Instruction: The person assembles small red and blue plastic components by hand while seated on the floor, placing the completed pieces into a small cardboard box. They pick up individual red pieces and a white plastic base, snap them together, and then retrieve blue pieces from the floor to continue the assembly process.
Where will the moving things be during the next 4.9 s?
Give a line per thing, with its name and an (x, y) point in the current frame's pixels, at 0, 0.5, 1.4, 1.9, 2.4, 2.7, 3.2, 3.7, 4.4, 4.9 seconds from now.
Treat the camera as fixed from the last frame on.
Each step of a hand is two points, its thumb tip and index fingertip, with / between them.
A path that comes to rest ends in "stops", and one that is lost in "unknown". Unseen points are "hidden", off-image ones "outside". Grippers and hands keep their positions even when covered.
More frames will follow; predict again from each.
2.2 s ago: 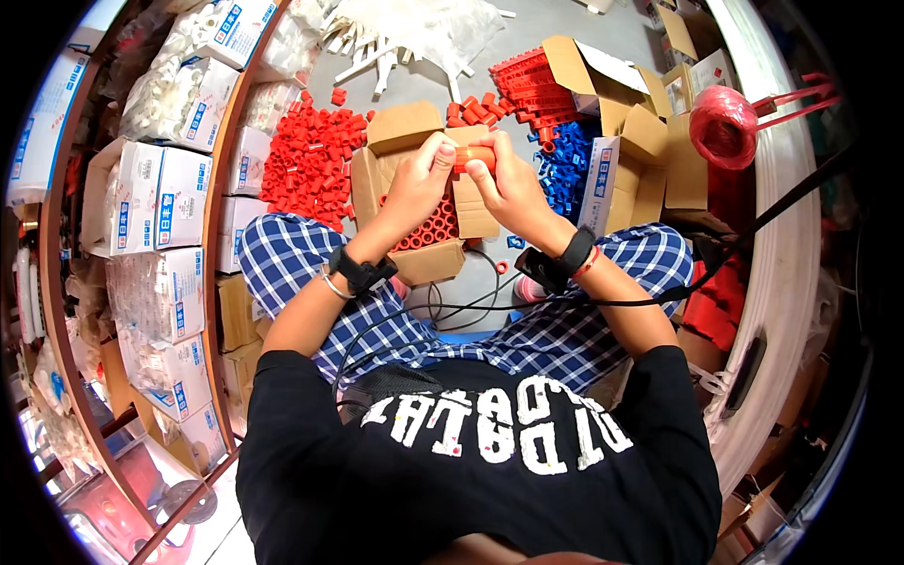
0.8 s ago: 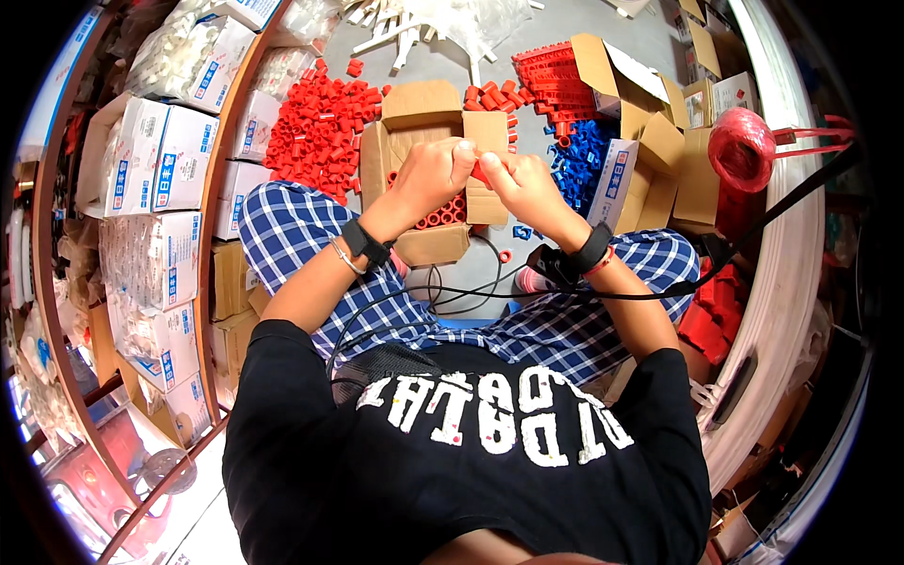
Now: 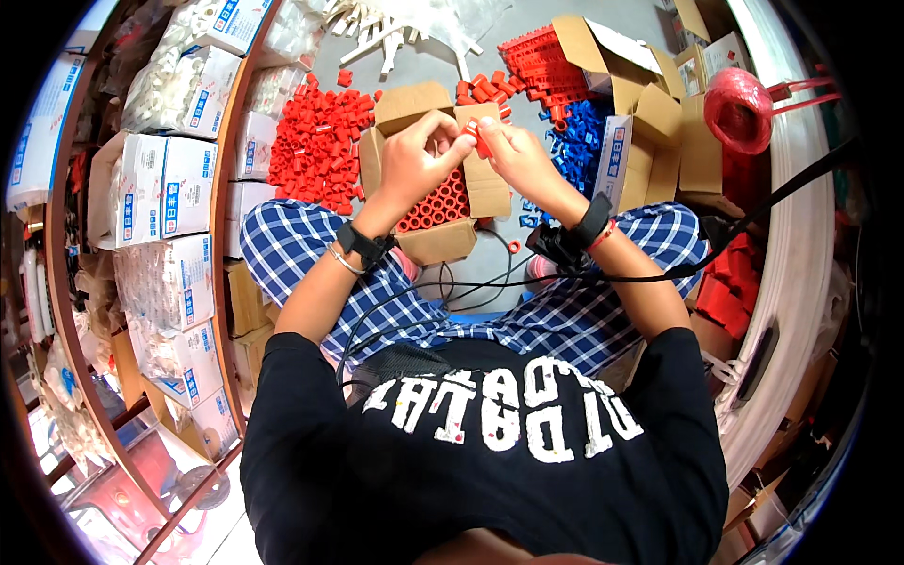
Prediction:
red plastic pipe coupling: (479, 138) (415, 90) hidden hidden hidden hidden hidden hidden hidden hidden
left hand: (471, 139)/(455, 136) (415, 87)/(400, 87) (395, 175)/(400, 168) (402, 172)/(397, 159) (399, 86)/(405, 83) (407, 90)/(406, 87) (410, 107)/(409, 103) (417, 110)/(417, 108) (459, 131)/(447, 93) (457, 128)/(450, 113)
right hand: (483, 117)/(477, 151) (480, 129)/(489, 109) (470, 203)/(467, 194) (473, 227)/(470, 223) (523, 192)/(523, 186) (528, 159)/(523, 139) (506, 149)/(500, 135) (529, 150)/(530, 131) (456, 91)/(462, 93) (471, 113)/(469, 146)

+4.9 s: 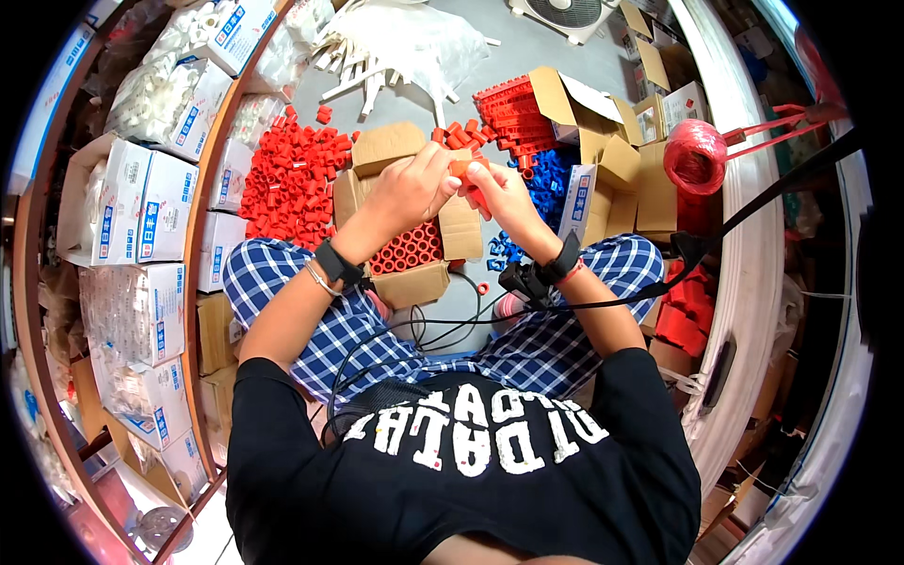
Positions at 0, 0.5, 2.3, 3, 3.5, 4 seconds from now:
red plastic pipe coupling: (463, 169) (465, 176) (469, 163) (439, 132) (457, 142) (448, 133)
red plastic pipe coupling: (479, 199) hidden (475, 205) (465, 180) (449, 195) (458, 188)
left hand: (460, 178)/(451, 162) (444, 157)/(451, 193) (457, 172)/(456, 171) (448, 157)/(447, 143) (443, 167)/(440, 150) (448, 169)/(439, 145)
right hand: (471, 164)/(464, 194) (467, 173)/(462, 185) (475, 166)/(455, 176) (458, 194)/(464, 155) (447, 202)/(453, 185) (464, 178)/(460, 183)

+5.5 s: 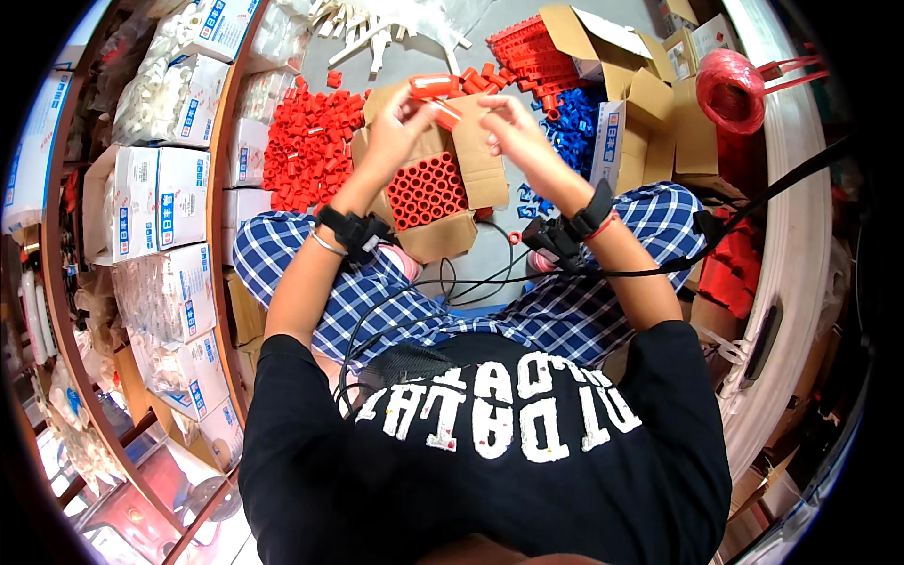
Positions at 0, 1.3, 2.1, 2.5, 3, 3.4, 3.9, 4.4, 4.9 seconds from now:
left hand: (438, 105)/(435, 85) (406, 176)/(406, 167) (405, 175)/(405, 164) (405, 174)/(410, 164) (392, 159)/(397, 161) (416, 162)/(415, 158) (417, 161)/(411, 153) (412, 174)/(408, 161) (413, 168)/(408, 156)
right hand: (480, 117)/(480, 106) (483, 148)/(480, 147) (497, 135)/(495, 138) (494, 137)/(492, 142) (497, 135)/(497, 139) (502, 141)/(502, 145) (506, 119)/(511, 113) (504, 110)/(491, 89) (492, 109)/(486, 99)

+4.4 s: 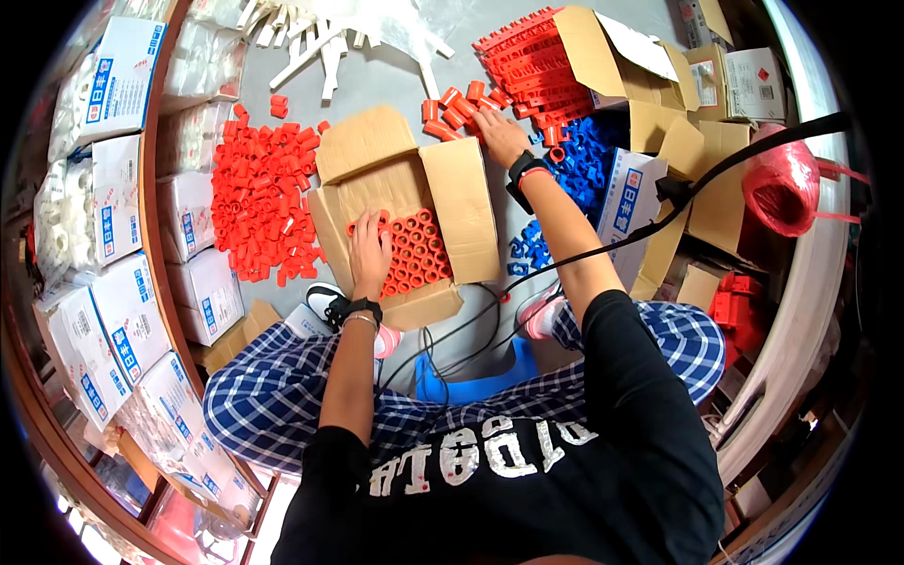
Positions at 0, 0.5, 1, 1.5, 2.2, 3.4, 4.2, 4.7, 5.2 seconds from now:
red plastic pipe coupling: hidden hidden (517, 113) (455, 199) (478, 318) (477, 335) (489, 330) (491, 314) (486, 315)
red plastic pipe coupling: hidden hidden (513, 128) (479, 241) (541, 315) (539, 335) (554, 312) (553, 309) (546, 309)
left hand: (383, 232)/(376, 214) (383, 225)/(377, 210) (382, 194)/(384, 181) (464, 206)/(455, 215) (462, 332)/(441, 292) (453, 346)/(450, 314) (477, 347)/(477, 318) (471, 326)/(472, 285) (465, 326)/(462, 282)
right hand: (492, 138)/(477, 112) (477, 136)/(470, 123) (515, 135)/(523, 112) (467, 248)/(454, 207) (499, 321)/(491, 312) (491, 345)/(496, 326) (513, 314)/(512, 319) (511, 313)/(508, 310) (503, 314)/(501, 307)

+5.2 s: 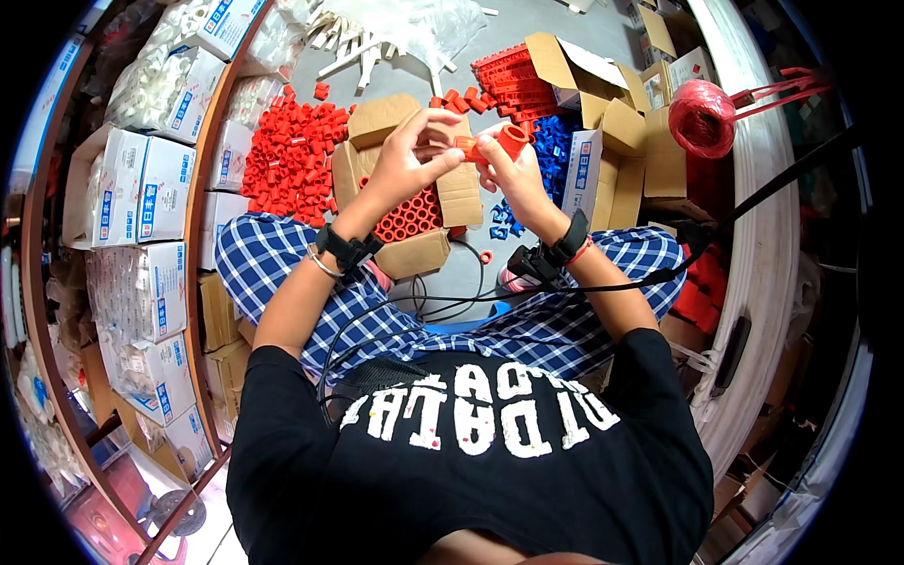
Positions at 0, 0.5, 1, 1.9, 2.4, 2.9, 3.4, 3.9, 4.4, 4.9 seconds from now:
left hand: (458, 156)/(457, 127) (464, 159)/(462, 134) (459, 158)/(456, 137) (458, 149)/(456, 136) (454, 145)/(452, 133) (449, 141)/(451, 136) (453, 147)/(456, 146) (451, 140)/(457, 150) (449, 136)/(453, 157) (458, 151)/(457, 167)

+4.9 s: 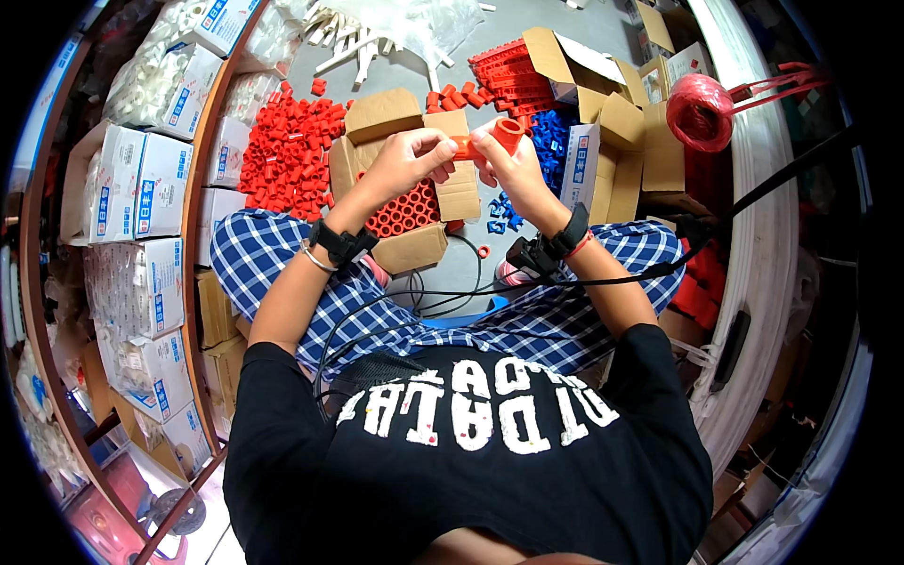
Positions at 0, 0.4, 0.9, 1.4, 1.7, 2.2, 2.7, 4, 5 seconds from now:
red plastic pipe coupling: (466, 148) (464, 137) (418, 93) (417, 106) (426, 105) (438, 107) (434, 110) (428, 112) (439, 116)
red plastic pipe coupling: (506, 136) (505, 137) (482, 145) (459, 157) (450, 166) (452, 163) stops
left hand: (454, 143)/(454, 159) (462, 153)/(463, 148) (444, 129)/(435, 102) (447, 139)/(423, 128) (443, 143)/(420, 115) (441, 141)/(429, 116) (435, 136)/(429, 128) (432, 128)/(429, 118) (437, 140)/(421, 110)
right hand: (477, 134)/(476, 143) (476, 134)/(474, 134) (459, 150)/(462, 141) (450, 157)/(451, 156) (451, 159)/(443, 175) (446, 164)/(440, 164) (442, 172)/(450, 149) (445, 173)/(455, 149) (451, 160)/(452, 155)

